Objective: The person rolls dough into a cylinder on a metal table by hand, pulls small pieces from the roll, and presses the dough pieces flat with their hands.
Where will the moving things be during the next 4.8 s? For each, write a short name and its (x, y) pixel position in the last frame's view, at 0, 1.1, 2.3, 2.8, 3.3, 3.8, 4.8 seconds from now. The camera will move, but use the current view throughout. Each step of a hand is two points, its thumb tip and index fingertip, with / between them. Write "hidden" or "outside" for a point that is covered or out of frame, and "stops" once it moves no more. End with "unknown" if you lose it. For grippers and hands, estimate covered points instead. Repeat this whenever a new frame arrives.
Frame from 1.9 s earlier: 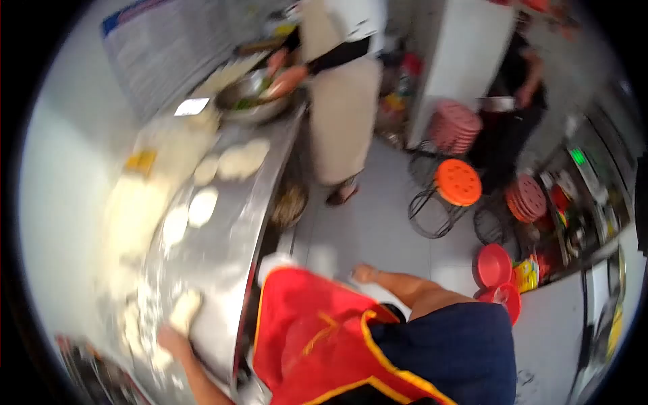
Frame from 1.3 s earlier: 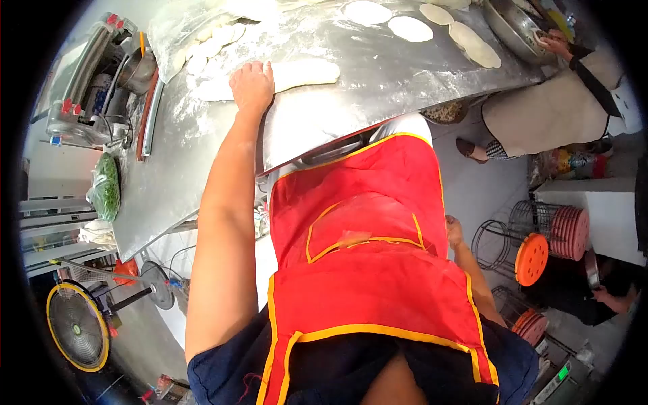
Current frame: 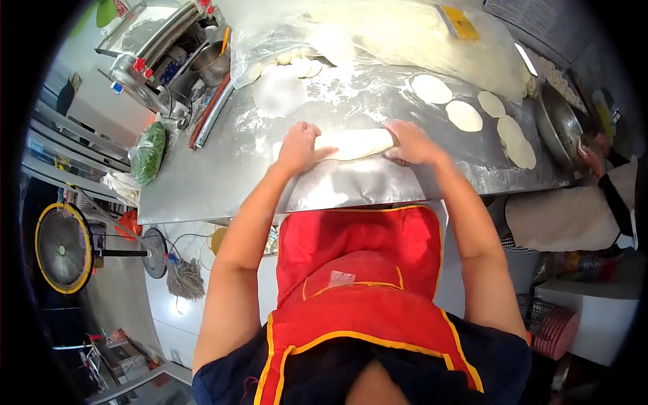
long dough roll: (339, 145) (343, 162) (342, 159) (345, 132) (348, 151) (346, 166) (346, 141)
left hand: (332, 144)/(317, 131) (311, 176)/(308, 151) (312, 183)/(302, 157) (334, 114)/(321, 98) (325, 144)/(314, 123) (305, 190)/(297, 164) (311, 131)/(307, 112)
right hand: (389, 143)/(384, 123) (344, 180)/(339, 155) (347, 182)/(345, 151) (369, 105)/(381, 88) (387, 147)/(392, 124) (390, 181)/(392, 156) (349, 130)/(352, 109)

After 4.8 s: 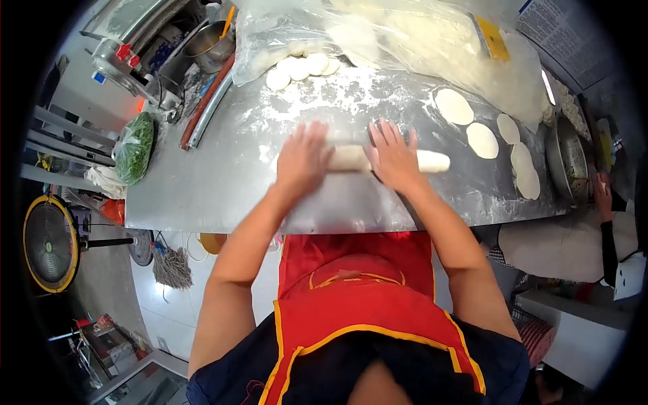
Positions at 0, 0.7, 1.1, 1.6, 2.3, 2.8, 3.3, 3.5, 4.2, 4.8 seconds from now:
long dough roll: (362, 159) (365, 149) (368, 183) (369, 175) (372, 178) (363, 178) (368, 179) (362, 177) (312, 153) (306, 167)
left hand: (328, 149)/(325, 125) (323, 133)/(315, 113) (366, 204)/(358, 175) (347, 151)/(335, 137) (385, 125)/(379, 106) (298, 142)/(291, 129) (368, 188)/(360, 162) (349, 194)/(349, 163) (309, 145)/(292, 120) (288, 182)/(284, 152)
right hand: (370, 150)/(375, 125) (336, 135)/(346, 110) (389, 199)/(395, 169) (393, 197)/(398, 165) (401, 178)/(407, 151) (327, 160)/(321, 151) (423, 192)/(428, 166) (420, 193)/(424, 165) (353, 149)/(361, 124) (363, 175)/(359, 146)

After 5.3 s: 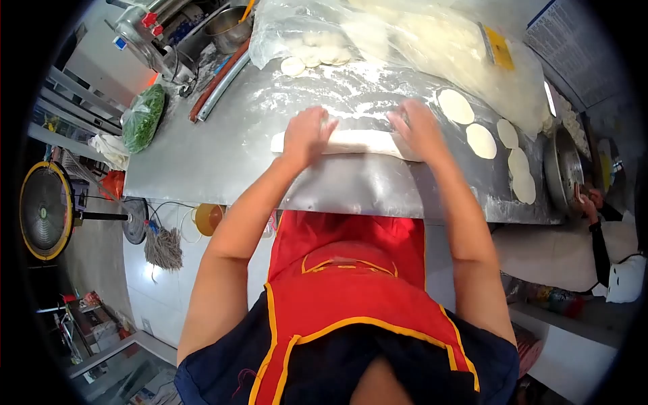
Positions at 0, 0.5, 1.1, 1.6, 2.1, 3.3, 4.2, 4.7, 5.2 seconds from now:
long dough roll: (349, 142) (352, 150) (356, 158) (354, 158) (355, 155) (333, 149) (321, 147) (315, 146) (321, 148)
small dough piece: hidden hidden hidden hidden hidden hidden (411, 138) (399, 94) (396, 92)
left hand: (333, 130)/(325, 119) (337, 146)/(332, 124) (368, 170)/(361, 137) (358, 162)/(348, 137) (349, 169)/(349, 140) (396, 161)/(387, 143) (383, 133)/(376, 131) (372, 148)/(358, 126) (380, 158)/(369, 139)
right hand: (390, 120)/(399, 112) (352, 148)/(356, 125) (384, 155)/(390, 133) (391, 174)/(396, 147) (412, 177)/(419, 145) (394, 149)/(395, 140) (403, 136)/(402, 127) (384, 94)/(392, 83) (375, 145)/(375, 136)

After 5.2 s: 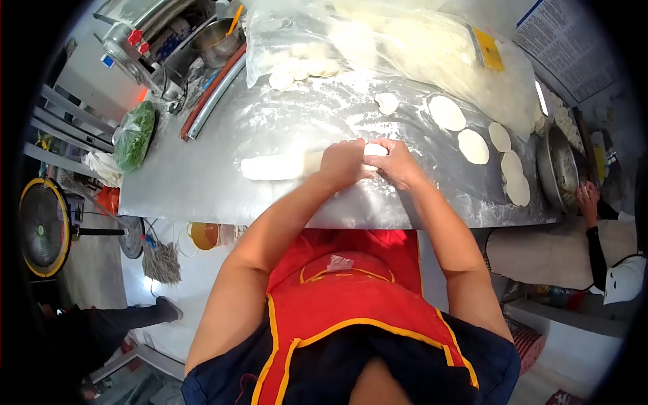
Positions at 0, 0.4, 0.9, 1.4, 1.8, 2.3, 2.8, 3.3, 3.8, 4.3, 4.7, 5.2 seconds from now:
long dough roll: (313, 164) (307, 165) (303, 161) (302, 161) (296, 164) (284, 162) (299, 160) (296, 164) (285, 160) (294, 161) (287, 164) (264, 157)
small dough piece: hidden (379, 152) (403, 128) (396, 131) stops
small dough piece: hidden hidden hidden hidden (358, 146) (371, 95) (367, 104) stops
small dough piece: hidden hidden hidden hidden hidden hidden hidden (350, 150) (376, 125) (372, 132) stops
small dough piece: hidden hidden hidden hidden hidden hidden hidden hidden hidden hidden (333, 149) (346, 114)
left hand: (372, 172)/(360, 152) (363, 160)/(361, 159) (370, 153)/(353, 133) (354, 166)/(345, 147) (351, 160)/(342, 156) (341, 144)/(326, 134) (346, 165)/(335, 143) (337, 164)/(333, 159) (337, 151)/(322, 139) (328, 166)/(315, 149) (318, 161)/(315, 158) (304, 139)/(289, 134)
right hand: (366, 159)/(366, 150) (367, 159)/(368, 152) (393, 136)/(400, 121) (350, 149)/(351, 137) (348, 155)/(347, 146) (362, 104)/(367, 96) (334, 150)/(336, 134) (341, 156)/(343, 145) (364, 135)/(373, 120) (321, 158)/(319, 145) (318, 158)/(316, 149) (328, 124)/(329, 108)

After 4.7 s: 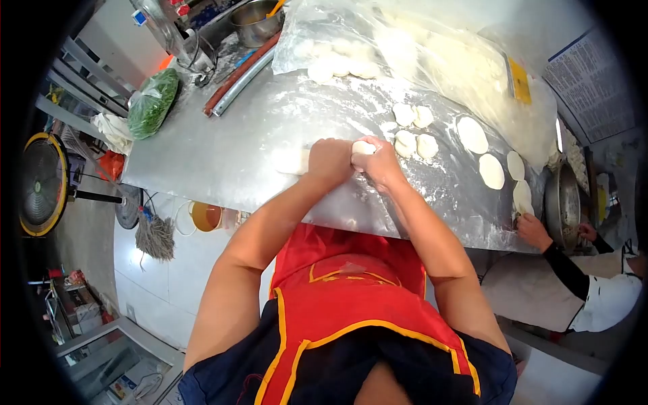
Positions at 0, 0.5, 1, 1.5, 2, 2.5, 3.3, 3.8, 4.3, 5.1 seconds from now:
long dough roll: (319, 160) (294, 148) (311, 154) (318, 162) (310, 147) (321, 152) (295, 139) (301, 145) (309, 160) (298, 146)
small dough piece: (363, 152) (383, 120) (375, 113) stops
small dough piece: hidden hidden hidden (360, 155) (386, 141) (378, 140) stops
small dough piece: hidden hidden hidden hidden hidden hidden (353, 122) (347, 110) stops
small dough piece: hidden hidden hidden hidden hidden hidden hidden hidden (332, 153) (353, 136)
left hand: (350, 162)/(348, 158) (338, 138)/(323, 129) (340, 164)/(330, 144) (352, 166)/(345, 159) (343, 142)/(328, 135) (336, 165)/(323, 144) (322, 138)/(306, 132) (315, 160)/(303, 142) (332, 165)/(323, 154) (319, 152)/(300, 144)
right hand: (353, 160)/(351, 150) (371, 127)/(372, 112) (355, 131)/(364, 113) (347, 162)/(350, 152) (374, 148)/(374, 132) (340, 152)/(345, 131) (341, 135)/(342, 123) (328, 127)/(336, 105) (324, 161)/(327, 149) (343, 146)/(347, 130)

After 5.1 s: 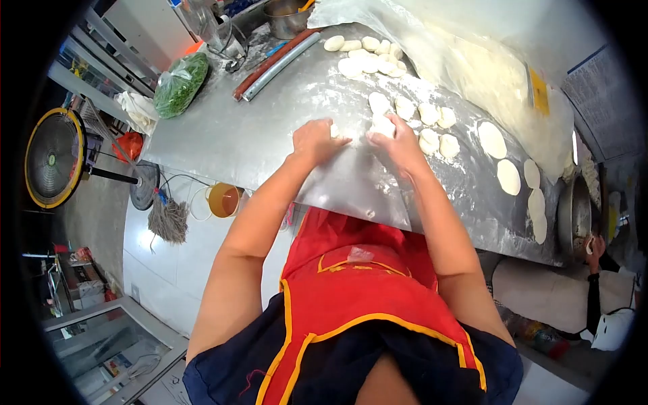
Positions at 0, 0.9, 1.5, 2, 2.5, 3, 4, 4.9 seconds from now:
long dough roll: (326, 135) (351, 139) (335, 148) (304, 127) (322, 131) (320, 137) (316, 141) hidden
small dough piece: (382, 128) hidden hidden (359, 135) (358, 134) (379, 137) (373, 133) (373, 133)
small dough piece: hidden hidden (363, 143) (348, 95) stops
left hand: (347, 142)/(329, 133) (361, 158)/(351, 137) (344, 152)/(339, 151) (322, 126)/(302, 125) (322, 118)/(330, 134) (326, 124)/(325, 143) (326, 127)/(322, 142) (360, 102)/(347, 92)
right hand: (371, 137)/(376, 123) (353, 145)/(351, 136) (350, 152)/(349, 146) (342, 100)/(352, 87) (364, 144)/(357, 122) (377, 149)/(388, 126) (434, 141)/(441, 129) (420, 160)/(423, 150)

